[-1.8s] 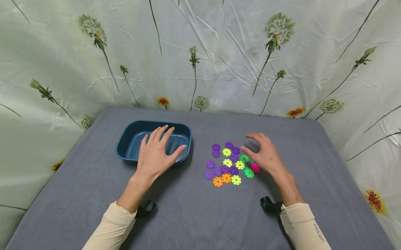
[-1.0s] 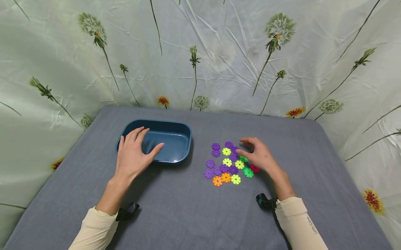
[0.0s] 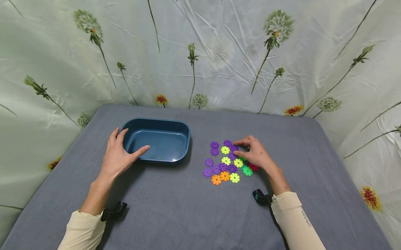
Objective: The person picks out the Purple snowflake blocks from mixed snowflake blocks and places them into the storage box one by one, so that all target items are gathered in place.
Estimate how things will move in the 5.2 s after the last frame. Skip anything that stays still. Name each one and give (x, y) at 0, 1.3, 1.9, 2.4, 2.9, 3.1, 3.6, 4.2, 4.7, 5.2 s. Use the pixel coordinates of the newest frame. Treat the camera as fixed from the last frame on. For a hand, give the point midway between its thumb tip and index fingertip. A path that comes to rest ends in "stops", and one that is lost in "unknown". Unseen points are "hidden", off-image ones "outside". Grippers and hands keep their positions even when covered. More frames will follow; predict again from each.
purple snowflake block: (234, 149) (235, 149) (233, 144) (229, 138) (224, 136) (221, 135) (213, 134) (203, 133) (195, 132) (188, 134)
right hand: (233, 149) (234, 149) (232, 145) (228, 139) (222, 135) (219, 134) (212, 134) (202, 133) (194, 132) (187, 133)

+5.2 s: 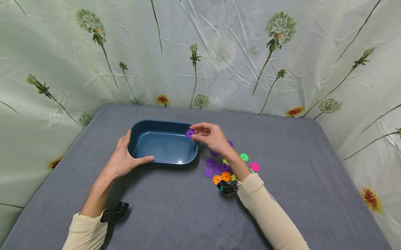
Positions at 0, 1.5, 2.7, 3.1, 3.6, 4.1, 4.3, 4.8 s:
purple snowflake block: (190, 134) (170, 136) (161, 138) (158, 139) (155, 137) stops
right hand: (189, 133) (168, 135) (158, 137) (156, 138) (152, 137) stops

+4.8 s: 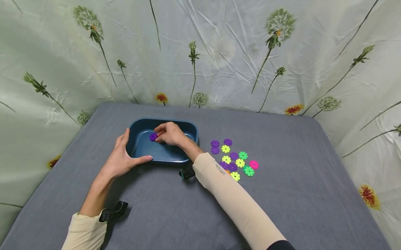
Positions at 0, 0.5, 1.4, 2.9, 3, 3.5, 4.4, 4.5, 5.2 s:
right hand: (152, 136) (155, 136) (160, 131) (190, 123) (191, 123) (203, 124) (213, 135) (213, 136) (213, 143)

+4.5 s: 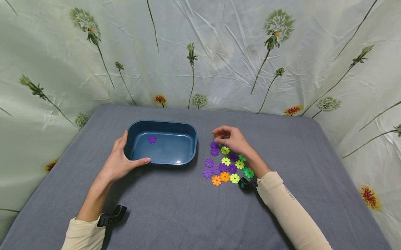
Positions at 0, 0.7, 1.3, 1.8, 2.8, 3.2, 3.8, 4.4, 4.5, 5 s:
purple snowflake block: (214, 145) (214, 145) (214, 147) (215, 146) (214, 140) (212, 139) (209, 137) (205, 135) (205, 134) (199, 132)
right hand: (212, 137) (213, 145) (212, 147) (212, 148) (210, 140) (209, 139) (206, 138) (203, 135) (202, 135) (196, 134)

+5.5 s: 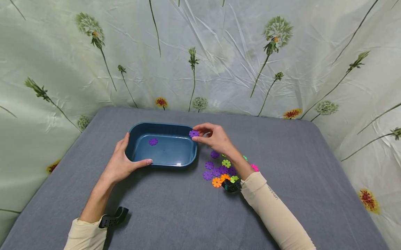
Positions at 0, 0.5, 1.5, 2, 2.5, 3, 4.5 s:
purple snowflake block: (194, 134) (187, 133) (180, 133) (174, 133) (169, 134) (167, 138) (163, 141)
right hand: (191, 135) (184, 135) (177, 134) (170, 135) (165, 136) (162, 139) (159, 140)

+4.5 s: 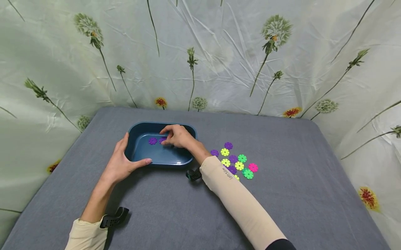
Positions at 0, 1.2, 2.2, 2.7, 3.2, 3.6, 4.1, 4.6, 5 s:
right hand: (158, 139) (171, 129) (190, 129) (199, 134) (205, 139) (209, 143) (211, 148) (212, 153) (212, 155)

